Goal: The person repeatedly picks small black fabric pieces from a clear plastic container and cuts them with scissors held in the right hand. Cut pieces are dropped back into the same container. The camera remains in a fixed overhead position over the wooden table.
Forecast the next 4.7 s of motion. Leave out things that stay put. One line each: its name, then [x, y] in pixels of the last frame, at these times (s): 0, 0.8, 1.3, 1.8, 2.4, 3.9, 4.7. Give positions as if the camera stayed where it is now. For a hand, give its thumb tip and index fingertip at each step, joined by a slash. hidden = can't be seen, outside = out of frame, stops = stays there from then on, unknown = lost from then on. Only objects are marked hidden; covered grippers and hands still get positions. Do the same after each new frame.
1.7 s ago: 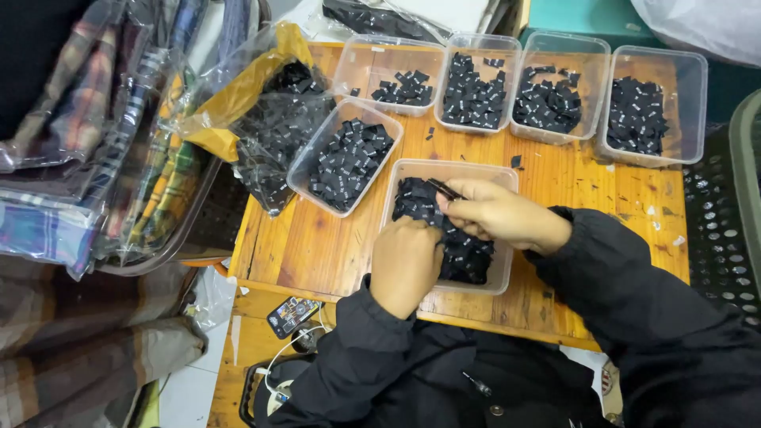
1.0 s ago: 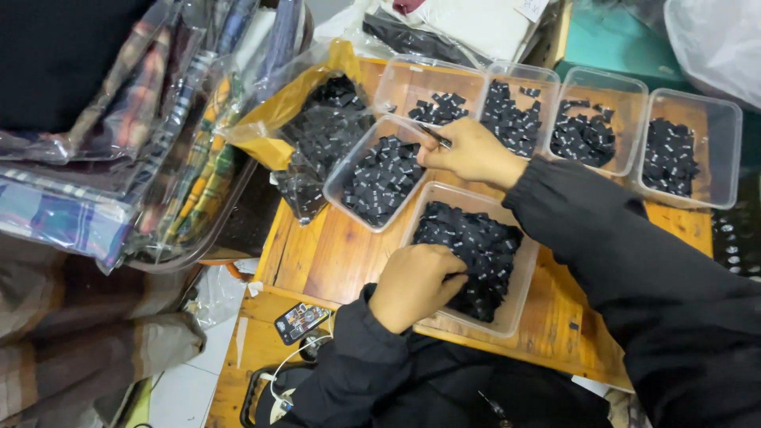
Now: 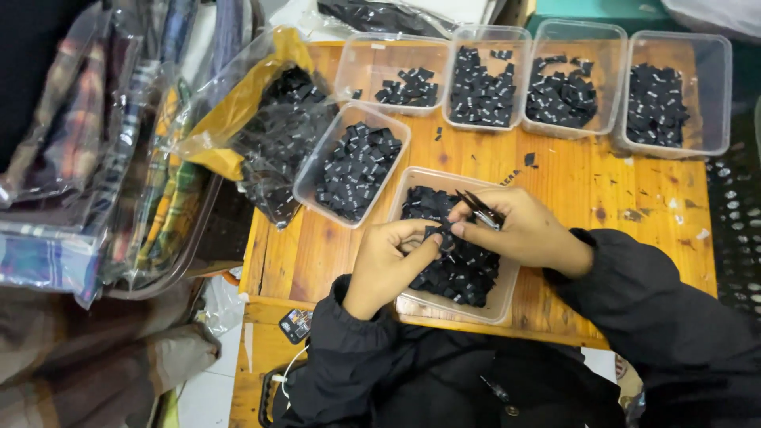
black thread snips: [480, 209] [492, 187] [486, 209] [483, 212] [483, 207] [472, 226] [474, 227]
small black fabric label: [435, 232] [429, 231] [448, 227] [445, 228] [457, 221] [450, 213] [451, 214]
left hand: [439, 239]/[446, 229] [446, 239]/[443, 229] [444, 221]/[449, 235] [441, 222]/[443, 218] [457, 230]/[453, 222] [451, 222]/[446, 215] [450, 224]/[447, 216]
right hand: [451, 230]/[449, 223] [467, 200]/[468, 212] [455, 223]/[450, 217] [450, 226]/[446, 221] [458, 215]/[451, 222] [464, 205]/[469, 244] [463, 207]/[475, 245]

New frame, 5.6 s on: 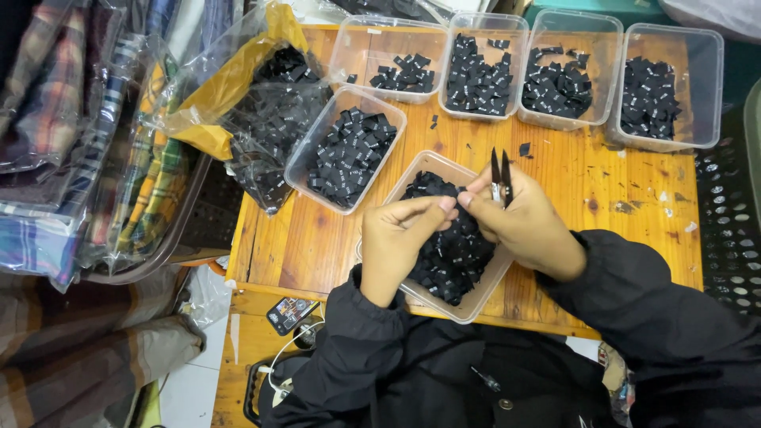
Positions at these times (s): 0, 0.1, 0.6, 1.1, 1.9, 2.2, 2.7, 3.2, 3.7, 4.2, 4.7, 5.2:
black thread snips: [501, 182] [495, 190] [498, 184] [487, 199] [467, 213] [467, 213] [466, 213] [465, 213] [483, 182] [486, 179] [435, 129] [439, 114]
small black fabric label: [458, 202] [452, 203] [453, 201] [451, 203] [449, 196] [449, 197] [448, 197] [449, 198] [450, 201] [456, 203] [401, 153] hidden
left hand: [450, 202]/[453, 195] [445, 194]/[450, 193] [449, 205]/[451, 198] [450, 202]/[447, 193] [444, 203]/[444, 194] [445, 205]/[445, 195] [445, 205]/[445, 197] [444, 204]/[445, 199] [440, 200]/[451, 192] [453, 222]/[454, 207] [431, 250]/[429, 252] [424, 226]/[428, 219]
right hand: [462, 201]/[464, 192] [455, 210]/[458, 197] [461, 207]/[461, 189] [479, 172]/[460, 196] [461, 192]/[457, 228] [458, 192]/[457, 228] [458, 192]/[464, 227] [458, 193]/[470, 227] [459, 195]/[453, 200] [465, 201]/[462, 196] [405, 154]/[406, 134] [413, 127]/[417, 128]

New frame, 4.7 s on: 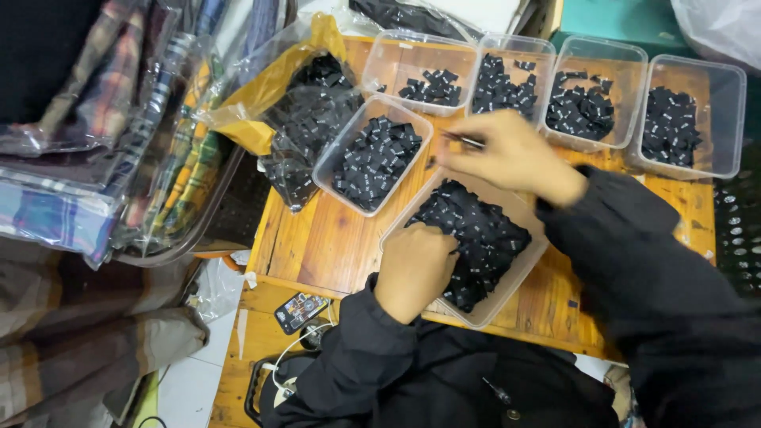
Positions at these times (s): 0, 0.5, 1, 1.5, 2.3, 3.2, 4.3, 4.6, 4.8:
black thread snips: [466, 140] [470, 126] [508, 193] [516, 192] [508, 197] [528, 173] [517, 183] [511, 187] [504, 204]
clear plastic tub full of black labels: [465, 245] [465, 245] [465, 245] [465, 245] [465, 245] [465, 245] [465, 229] stops
handful of black fabric labels: hidden [421, 237] [426, 231] [432, 229] [436, 237] [446, 220] [441, 221] [437, 220] [430, 220]
left hand: [450, 257]/[448, 259] [448, 232]/[452, 225] [451, 224]/[452, 216] [452, 227]/[448, 214] [462, 236]/[458, 232] [430, 187]/[452, 205] [479, 203]/[484, 212] [479, 210]/[481, 213] [472, 204]/[474, 209]
right hand: [436, 161]/[438, 143] [444, 137]/[447, 139] [475, 209]/[470, 203] [479, 212]/[475, 199] [474, 210]/[465, 203] [494, 189]/[490, 188] [489, 199]/[488, 197] [485, 205]/[483, 203] [511, 172]/[479, 206]

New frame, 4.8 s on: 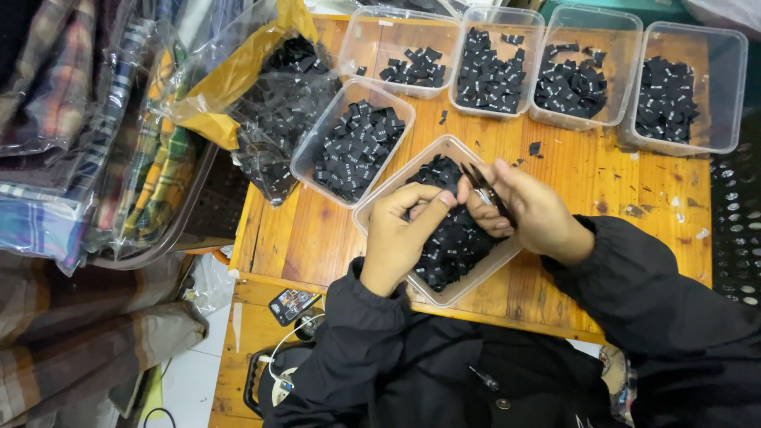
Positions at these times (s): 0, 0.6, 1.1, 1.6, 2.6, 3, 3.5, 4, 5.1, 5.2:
black thread snips: [486, 193] [471, 201] stops
right hand: [492, 159]/[460, 196] [465, 181]/[460, 219] [465, 180]/[464, 217] [466, 178]/[470, 217] [464, 179]/[471, 219] [464, 181]/[475, 218] stops

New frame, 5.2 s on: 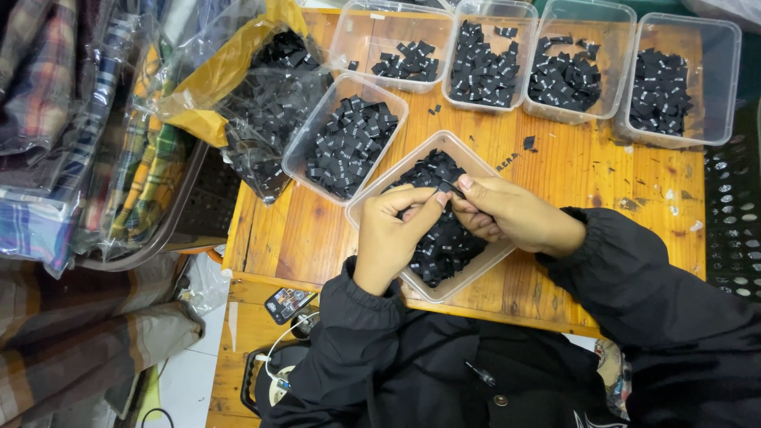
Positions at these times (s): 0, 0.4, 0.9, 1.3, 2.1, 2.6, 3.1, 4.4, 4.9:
black thread snips: [463, 196] [462, 196] [463, 196] [473, 195] [480, 175] [479, 178] [481, 174] [471, 198] [468, 197]
left hand: [447, 196]/[449, 195] [447, 198]/[449, 196] [447, 199]/[449, 197] [440, 196]/[447, 194] [446, 195]/[448, 198] [445, 191]/[443, 185] [448, 200]/[439, 198] [440, 179]/[440, 179] [438, 173]/[438, 195]
right hand: [459, 174]/[472, 212] [459, 174]/[472, 213] [458, 174]/[472, 211] [462, 165]/[469, 207] [456, 193]/[448, 189] [450, 198]/[445, 188] [455, 191]/[449, 188] [465, 171]/[459, 206] [464, 173]/[459, 208]

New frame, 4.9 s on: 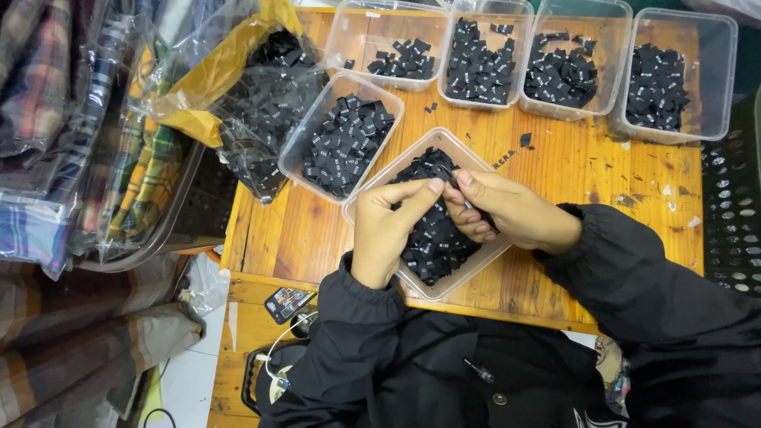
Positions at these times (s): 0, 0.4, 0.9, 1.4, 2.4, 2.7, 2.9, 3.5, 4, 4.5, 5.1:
black thread snips: [464, 195] [461, 194] [461, 193] [460, 194] [607, 112] [659, 39] [685, 33] [695, 28] [487, 178] [497, 157] [510, 160]
small black fabric label: [442, 176] [441, 177] [440, 178] [440, 178] [525, 122] [608, 53] [627, 51] hidden hidden hidden hidden
handful of black fabric labels: hidden hidden hidden hidden hidden [402, 205] [414, 213] [439, 211] [439, 216] [439, 223] [425, 211]
small black fabric label: hidden hidden hidden hidden hidden hidden hidden [449, 186] [451, 187] [459, 184] [466, 163]
left hand: [433, 172]/[434, 194] [455, 178]/[451, 170] [448, 179]/[444, 171] [439, 183]/[438, 175] [423, 190]/[448, 190] [402, 191]/[434, 162] [410, 195]/[433, 161] [421, 178]/[461, 158] [415, 179]/[461, 154] [451, 190]/[464, 168] [393, 175]/[436, 146]
right hand: [459, 171]/[455, 206] [455, 172]/[453, 209] [456, 172]/[456, 209] [455, 173]/[460, 210] [545, 120]/[538, 122] [623, 48]/[622, 55] [653, 38]/[653, 49] [676, 28]/[685, 37] [459, 192]/[448, 172] [461, 178]/[458, 178] [475, 180]/[473, 164]

